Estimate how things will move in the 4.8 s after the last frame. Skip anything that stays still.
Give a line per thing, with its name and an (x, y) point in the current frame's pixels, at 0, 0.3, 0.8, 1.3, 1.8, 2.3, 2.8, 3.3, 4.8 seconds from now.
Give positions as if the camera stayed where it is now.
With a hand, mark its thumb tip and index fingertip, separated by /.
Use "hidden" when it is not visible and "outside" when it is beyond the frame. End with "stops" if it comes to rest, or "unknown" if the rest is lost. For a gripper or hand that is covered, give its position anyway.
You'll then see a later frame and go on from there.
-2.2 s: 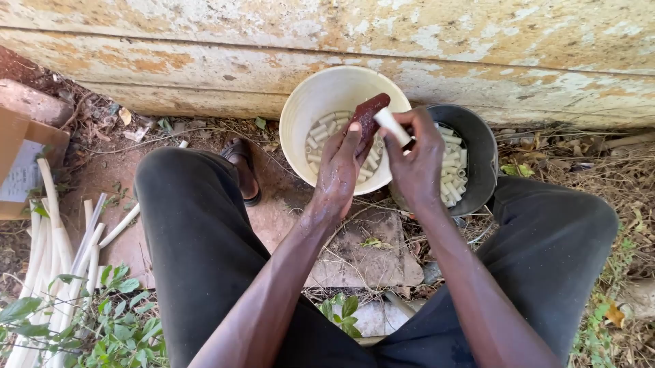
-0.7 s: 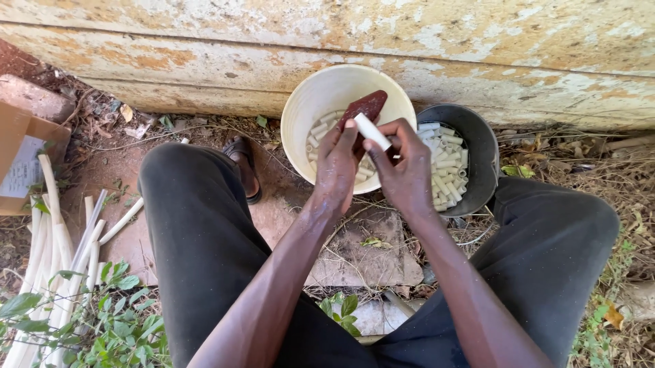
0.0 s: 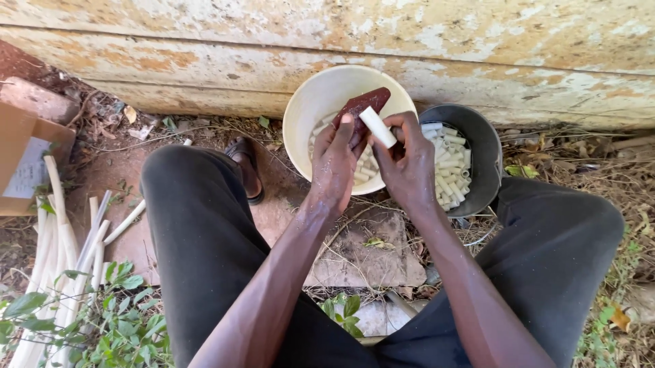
dark red folded sandpaper: (362, 106) (363, 106) (363, 112) (346, 110) (337, 107) hidden hidden hidden (351, 114)
short white pipe piece: (378, 127) (371, 136) (379, 128) (404, 121) (396, 111) hidden hidden hidden (365, 141)
left hand: (347, 114)/(364, 111) (367, 114)/(382, 122) (342, 117)/(359, 117) (328, 115)/(330, 115) (330, 106)/(335, 103) (338, 147)/(341, 154) (338, 158)/(339, 163) (334, 138)/(332, 143) (355, 109)/(356, 116)
right hand: (371, 134)/(381, 125) (385, 125)/(363, 137) (370, 133)/(370, 128) (409, 122)/(389, 128) (389, 118)/(386, 115) (357, 141)/(361, 146) (351, 161)/(358, 160) (341, 163)/(351, 163) (358, 143)/(354, 137)

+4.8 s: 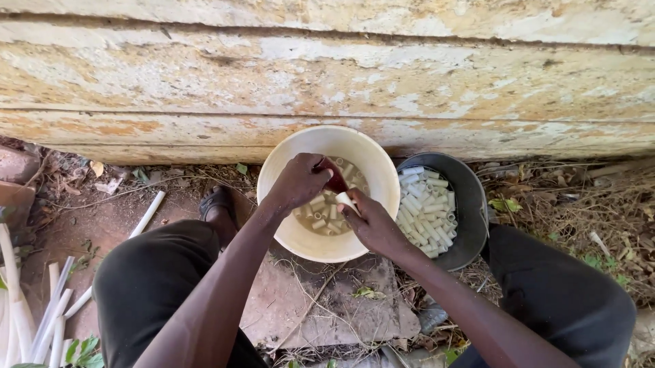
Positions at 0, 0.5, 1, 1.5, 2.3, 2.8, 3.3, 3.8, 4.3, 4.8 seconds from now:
dark red folded sandpaper: (332, 176) (331, 180) (323, 173) (335, 177) (322, 173) (313, 171) (294, 157) (297, 157) (296, 159) (294, 170)
short white pipe piece: (348, 204) (433, 189) hidden hidden hidden hidden hidden hidden hidden hidden
left hand: (336, 172)/(337, 177) (329, 173)/(333, 173) (328, 173)/(330, 179) (339, 177)/(339, 184) (324, 170)/(327, 176) (314, 170)/(318, 174) (295, 159)/(303, 162) (296, 159)/(301, 164) (296, 157)/(300, 161) (295, 164)/(299, 168)
right hand: (341, 208)/(337, 200) (430, 192)/(436, 185) (395, 230)/(400, 219) (399, 236)/(402, 206) (389, 221)/(398, 202) (398, 217)/(404, 206) (326, 182)/(323, 165) (312, 208)/(317, 201) (316, 179)/(313, 191) (327, 176)/(324, 172)

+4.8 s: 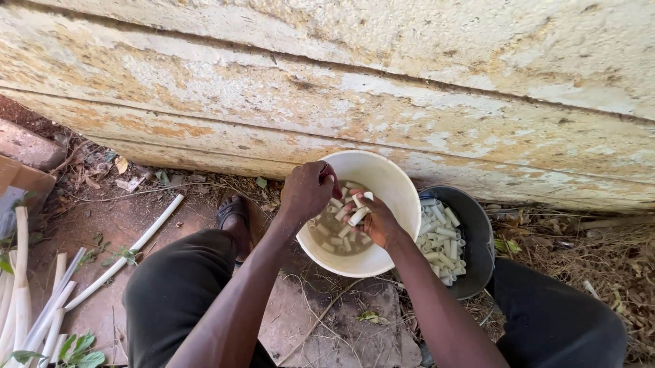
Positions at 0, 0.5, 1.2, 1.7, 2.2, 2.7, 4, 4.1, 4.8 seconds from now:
dark red folded sandpaper: (333, 185) (341, 178) (332, 186) (338, 210) (355, 224) (368, 257) (375, 245) (377, 257) (375, 268)
short white pipe piece: hidden hidden hidden (355, 204) (389, 245) (403, 260) (416, 247) (416, 262) (379, 291)
left hand: (335, 180)/(337, 184) (341, 177)/(344, 181) (333, 186)/(339, 190) (336, 208)/(336, 219) (362, 233)/(355, 227) (368, 264)/(359, 252) (364, 250)/(365, 235) (368, 268)/(373, 249) (352, 278)/(366, 264)
right hand: (355, 195)/(351, 192) (349, 221)/(354, 212) (339, 208)/(335, 210) (336, 180)/(333, 202) (385, 224)/(372, 230) (401, 267)/(401, 242) (415, 248)/(409, 237) (416, 260)/(406, 250) (374, 295)/(375, 281)

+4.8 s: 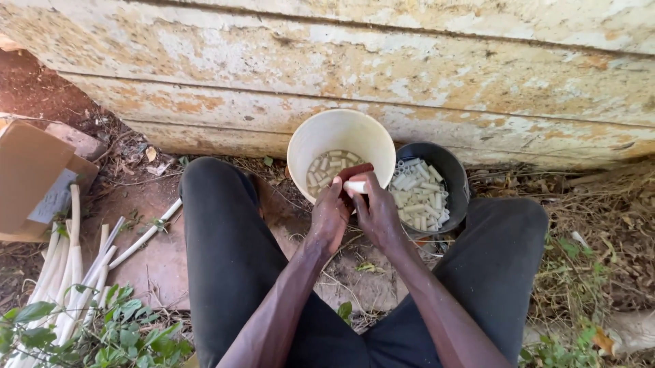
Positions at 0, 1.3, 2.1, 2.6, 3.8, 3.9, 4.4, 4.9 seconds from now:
dark red folded sandpaper: (353, 174) (353, 182) (356, 186) (356, 182) (342, 190) (340, 190) (341, 179) (342, 180)
short white pipe piece: (356, 187) (368, 182) (378, 181) (377, 179) (370, 181) (361, 181) (347, 195) (346, 200)
left hand: (335, 179)/(348, 175) (350, 186)/(359, 185) (352, 189)/(363, 179) (348, 190)/(354, 184) (326, 194)/(334, 191) (331, 192)/(339, 191) (324, 190)/(337, 183) (326, 190)/(336, 183)
right hand: (352, 190)/(353, 180) (361, 184)/(360, 178) (368, 178)/(369, 177) (368, 177)/(372, 176) (366, 180)/(366, 170) (355, 184)/(357, 169) (343, 203)/(344, 193) (341, 205)/(341, 193)

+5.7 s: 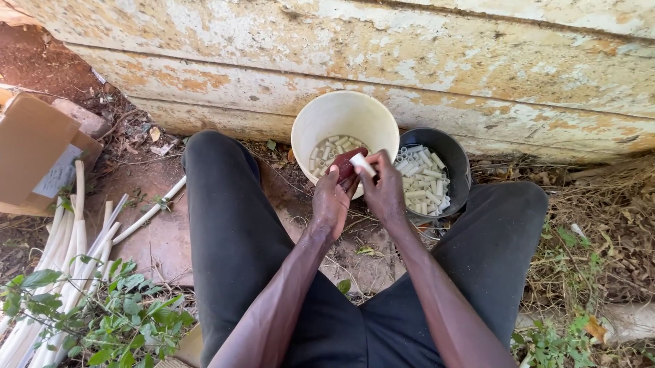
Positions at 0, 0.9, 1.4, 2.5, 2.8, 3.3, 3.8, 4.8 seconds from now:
short white pipe piece: (363, 166) (365, 163) (375, 157) (369, 164) (362, 171) (392, 152) (358, 167) (366, 167)
left hand: (331, 167)/(346, 159) (334, 171)/(343, 167) (330, 167)/(337, 161) (345, 171)/(362, 155) (348, 171)/(364, 154) (337, 169)/(345, 165) (339, 163)/(349, 160) (339, 165)/(348, 159)
right hand: (360, 168)/(365, 165) (364, 162)/(367, 163) (374, 157)/(374, 161) (363, 165)/(363, 162) (355, 168)/(356, 166) (392, 152)/(389, 148) (357, 168)/(355, 156) (355, 167)/(367, 156)

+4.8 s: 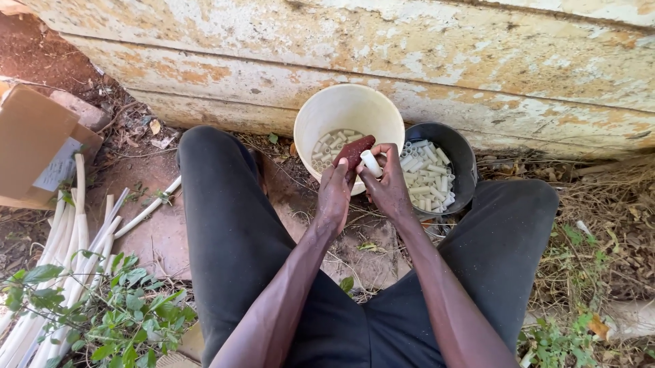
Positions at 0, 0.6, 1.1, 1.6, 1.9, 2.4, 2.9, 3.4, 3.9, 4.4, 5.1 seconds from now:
short white pipe piece: (372, 164) (375, 163) (368, 165) (367, 166) (357, 177) (378, 156) (367, 163) (403, 152) (381, 156) (381, 157) (403, 150)
left hand: (343, 161)/(352, 155) (338, 157)/(349, 148) (341, 157)/(357, 155) (344, 160)/(353, 153) (338, 162)/(346, 158) (339, 164)/(348, 155) (339, 165)/(350, 160) (348, 156)/(358, 152) (360, 162)/(372, 143) (359, 165)/(370, 145) (345, 158)/(351, 151)
right hand: (360, 164)/(372, 152) (369, 160)/(376, 157) (365, 161)/(363, 152) (357, 167)/(364, 162) (345, 178)/(353, 169) (384, 156)/(378, 150) (357, 165)/(362, 155) (402, 148)/(398, 147) (372, 156)/(373, 152) (371, 155)/(375, 150) (406, 146)/(404, 141)

